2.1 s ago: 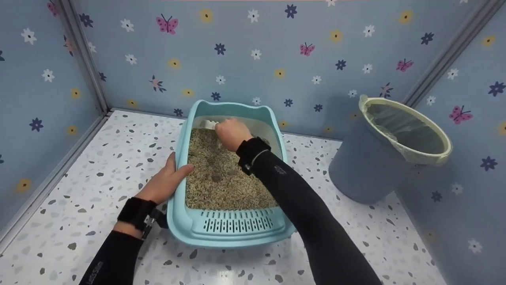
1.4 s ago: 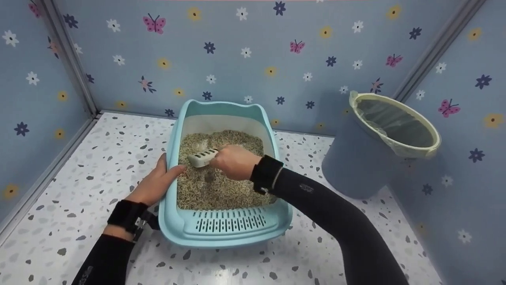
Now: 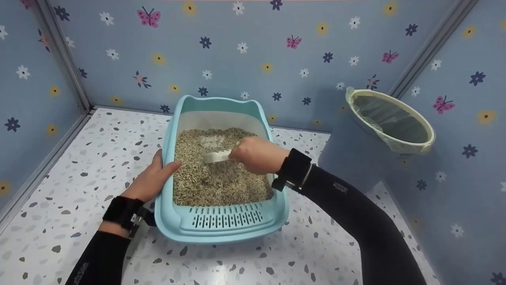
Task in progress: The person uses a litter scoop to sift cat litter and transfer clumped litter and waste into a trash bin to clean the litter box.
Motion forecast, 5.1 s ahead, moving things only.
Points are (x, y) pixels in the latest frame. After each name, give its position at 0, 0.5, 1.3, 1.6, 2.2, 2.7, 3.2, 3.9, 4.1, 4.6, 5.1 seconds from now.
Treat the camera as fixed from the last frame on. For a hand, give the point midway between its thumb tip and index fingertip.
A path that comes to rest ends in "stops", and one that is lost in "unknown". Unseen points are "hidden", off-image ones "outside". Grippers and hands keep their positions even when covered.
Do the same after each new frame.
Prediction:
white slotted litter scoop: (217, 157) (226, 131) (239, 149) (241, 142) (253, 147) (240, 145) (248, 152) (256, 163) (255, 164) (249, 169) (243, 171)
right hand: (233, 156) (236, 132) (251, 147) (253, 134) (255, 132) (248, 139) (251, 136) (264, 140) (263, 141) (260, 149) (252, 152)

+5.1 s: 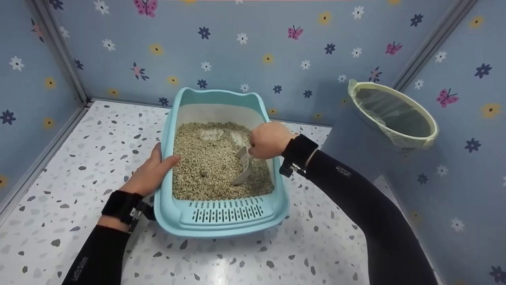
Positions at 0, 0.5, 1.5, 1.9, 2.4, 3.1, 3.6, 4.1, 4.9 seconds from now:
white slotted litter scoop: (243, 165) (235, 168) (215, 174) (205, 178) (202, 180) (198, 177) (204, 158) (213, 146) (237, 137)
small dark litter clump: (203, 173) (203, 173) (203, 173) (189, 177) (190, 177) (196, 171) (199, 149) (213, 140) (241, 129)
right hand: (252, 146) (245, 152) (226, 164) (222, 169) (219, 169) (226, 166) (231, 154) (240, 149) (259, 145)

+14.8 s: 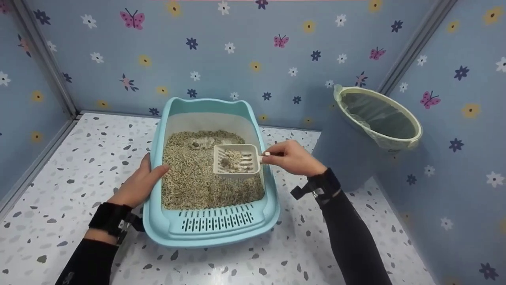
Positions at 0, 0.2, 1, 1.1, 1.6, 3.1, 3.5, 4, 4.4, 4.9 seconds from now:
white slotted litter scoop: (236, 160) (221, 171) (224, 169) (230, 165) (234, 165) (243, 155) (262, 134) (318, 98) (360, 89) (369, 99)
small dark litter clump: (225, 162) (232, 165) (235, 162) (240, 159) (245, 159) (256, 149) (275, 131) (331, 101) (373, 96) hidden
right hand: (251, 160) (248, 165) (248, 164) (251, 163) (254, 164) (267, 153) (286, 136) (339, 108) (375, 102) (379, 113)

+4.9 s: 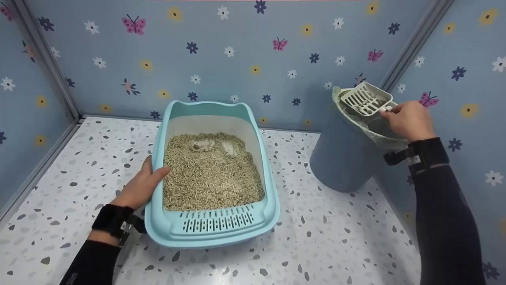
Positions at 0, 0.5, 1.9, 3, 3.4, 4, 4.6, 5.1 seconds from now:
white slotted litter scoop: (367, 100) (365, 107) (288, 101) (212, 165) stops
left hand: (157, 154) (157, 154) (156, 154) (156, 154) (157, 154) (157, 155) (152, 173) (157, 176)
right hand: (377, 113) (386, 115) (307, 116) (232, 167) (232, 172) (245, 147) (259, 148) (260, 156)

